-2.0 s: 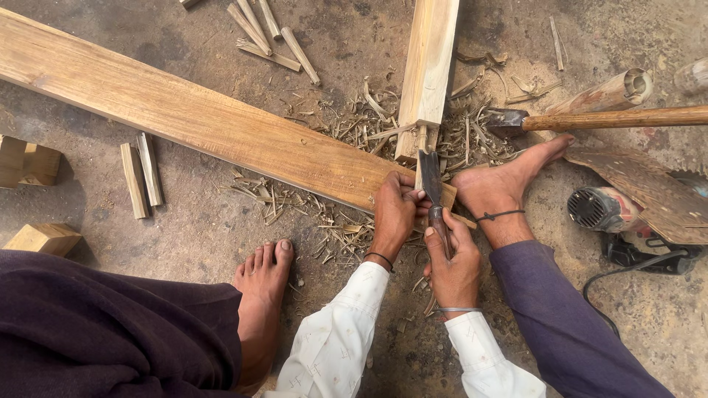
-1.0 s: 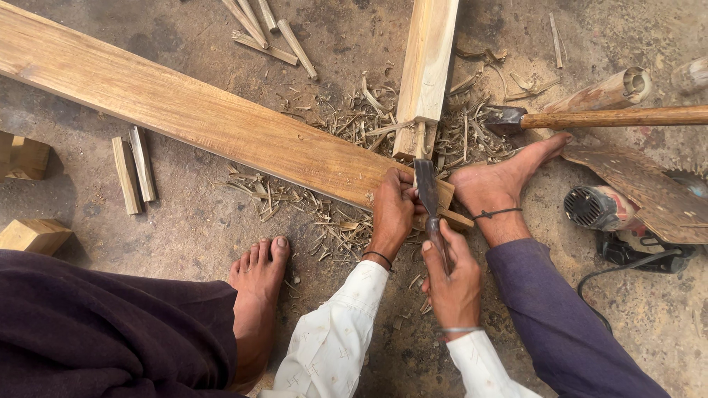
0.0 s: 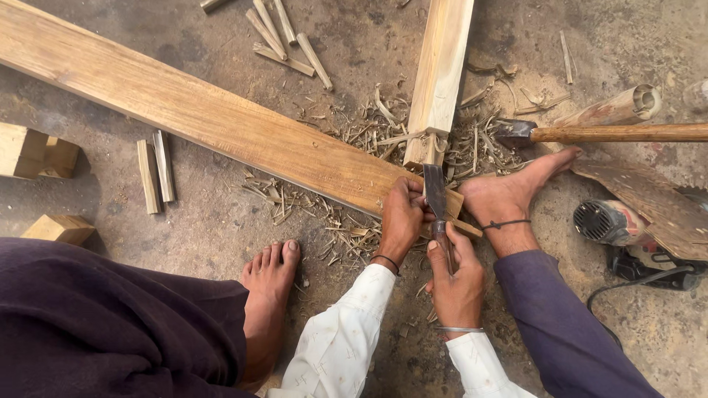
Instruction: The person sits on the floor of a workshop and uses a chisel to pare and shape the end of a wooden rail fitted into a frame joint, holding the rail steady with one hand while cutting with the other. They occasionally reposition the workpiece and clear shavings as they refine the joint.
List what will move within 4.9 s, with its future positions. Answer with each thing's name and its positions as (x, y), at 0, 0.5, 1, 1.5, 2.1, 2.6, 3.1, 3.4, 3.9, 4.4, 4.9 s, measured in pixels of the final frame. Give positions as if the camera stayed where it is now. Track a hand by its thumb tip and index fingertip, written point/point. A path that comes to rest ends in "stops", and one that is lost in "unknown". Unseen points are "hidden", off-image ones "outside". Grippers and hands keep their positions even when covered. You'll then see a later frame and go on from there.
wide chisel with dark wooden handle: (439, 219) (477, 196) (448, 231) (445, 238) (442, 234) (442, 203) (443, 235) (444, 219) (444, 214) (445, 202) (442, 202)
right hand: (432, 235)/(445, 213) (475, 222)/(478, 204) (441, 259)/(455, 236) (441, 270)/(451, 247) (436, 261)/(446, 239) (435, 232)/(444, 213) (437, 252)/(448, 230) (440, 242)/(449, 221) (436, 245)/(446, 224) (440, 228)/(450, 209) (439, 222)/(448, 204)

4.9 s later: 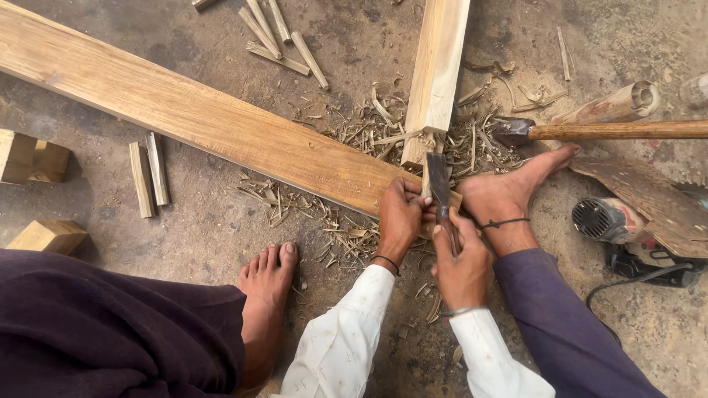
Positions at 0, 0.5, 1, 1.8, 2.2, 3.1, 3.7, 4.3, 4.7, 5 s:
wide chisel with dark wooden handle: (442, 203) (443, 190) (438, 183) (442, 201) (439, 219) (438, 226) (438, 228) (438, 206) (436, 188) (434, 178)
right hand: (440, 224)/(449, 205) (437, 215)/(447, 197) (431, 204)/(441, 188) (441, 221)/(447, 205) (438, 244)/(449, 223) (436, 267)/(443, 247) (434, 256)/(441, 236) (433, 223)/(442, 205) (429, 207)/(441, 191) (425, 195)/(440, 180)

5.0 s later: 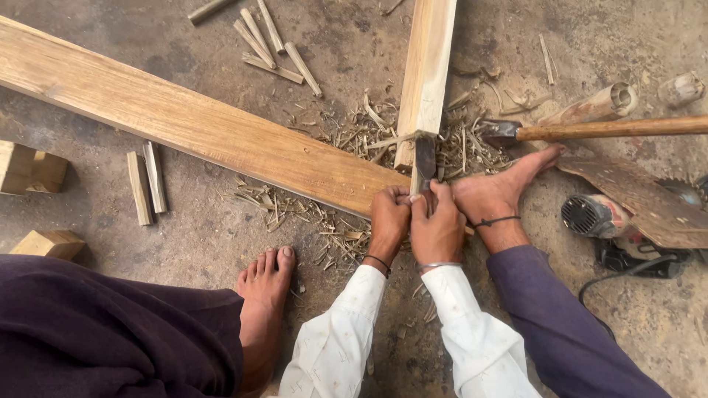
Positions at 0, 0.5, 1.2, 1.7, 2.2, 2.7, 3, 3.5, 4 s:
wide chisel with dark wooden handle: (427, 180) (445, 208) (439, 230) (444, 232) (449, 251) (446, 234) (449, 247) (447, 236) (446, 248)
left hand: (414, 192)/(412, 191) (419, 189)/(414, 184) (414, 193)/(422, 202) (423, 206)/(427, 204) (424, 207)/(427, 206) (423, 207)/(428, 207) (418, 208)/(426, 202) (422, 205)/(425, 204) (417, 207)/(422, 203)
right hand: (419, 197)/(433, 182) (444, 230)/(450, 214) (440, 251)/(446, 232) (447, 257)/(451, 238) (447, 275)/(454, 253) (447, 264)/(453, 244) (449, 284)/(454, 264) (444, 254)/(450, 234) (449, 280)/(452, 261)

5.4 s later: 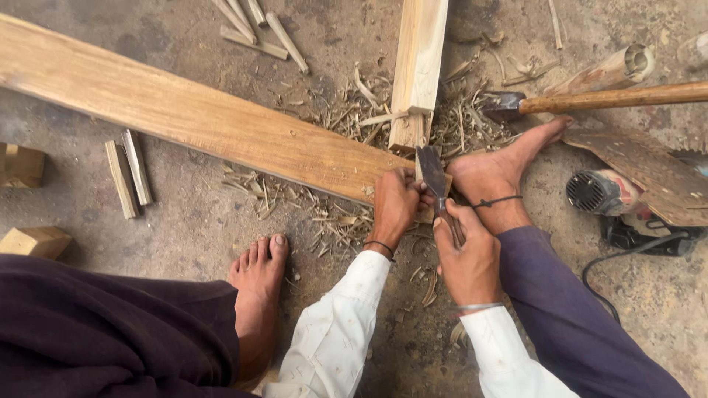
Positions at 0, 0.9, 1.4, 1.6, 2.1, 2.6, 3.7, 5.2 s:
wide chisel with dark wooden handle: (440, 199) (440, 187) (441, 187) (438, 159) (432, 171) (460, 178) (438, 223) (438, 222)
right hand: (439, 227)/(445, 208) (439, 220)/(444, 204) (439, 203)/(445, 185) (437, 185)/(442, 170) (429, 187)/(436, 172) (464, 192)/(466, 182) (435, 248)/(442, 227) (437, 250)/(440, 231)

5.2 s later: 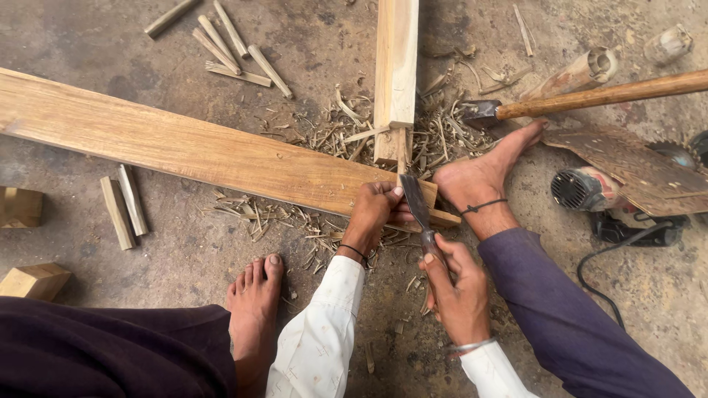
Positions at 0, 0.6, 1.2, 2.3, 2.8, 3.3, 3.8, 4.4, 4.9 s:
wide chisel with dark wooden handle: (427, 230) (424, 202) (430, 227) (421, 180) (423, 186) (426, 177) (421, 190) (430, 173) (432, 184)
right hand: (428, 258)/(431, 239) (430, 238)/(433, 217) (434, 249)/(438, 228) (423, 206)/(428, 191) (424, 201)/(426, 187) (425, 206)/(427, 191) (423, 214)/(428, 198) (427, 198)/(432, 184) (430, 200)/(436, 187)

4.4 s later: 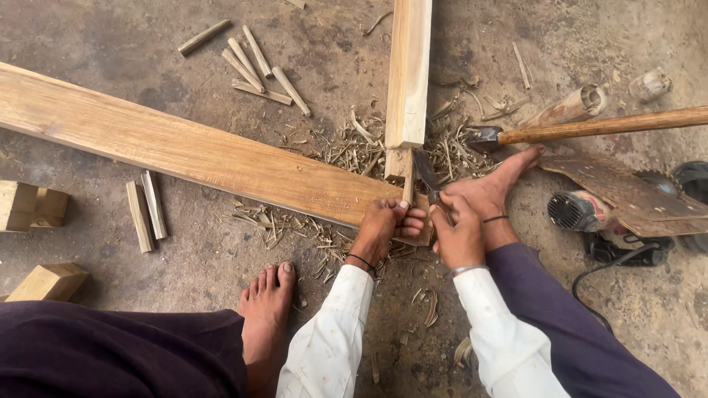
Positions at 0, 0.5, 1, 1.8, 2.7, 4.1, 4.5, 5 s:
wide chisel with dark wooden handle: (434, 192) (435, 203) (434, 185) (425, 218) (428, 199) (439, 232) (444, 217) (438, 193)
small wooden peg: (408, 179) (412, 179) (410, 178) (404, 184) (406, 182) (381, 174) (388, 184) (395, 187)
left hand: (404, 200)/(415, 206) (412, 199)/(421, 203) (408, 194)/(419, 201) (395, 198)/(409, 205) (397, 196)/(413, 204) (358, 166)/(361, 170) (361, 160)/(360, 171) (394, 166)/(388, 156)
right hand: (431, 216)/(435, 203) (433, 218)/(438, 206) (434, 202)/(438, 190) (423, 238)/(429, 221) (425, 220)/(432, 207) (453, 251)/(446, 230) (474, 219)/(455, 214) (502, 156)/(462, 168)

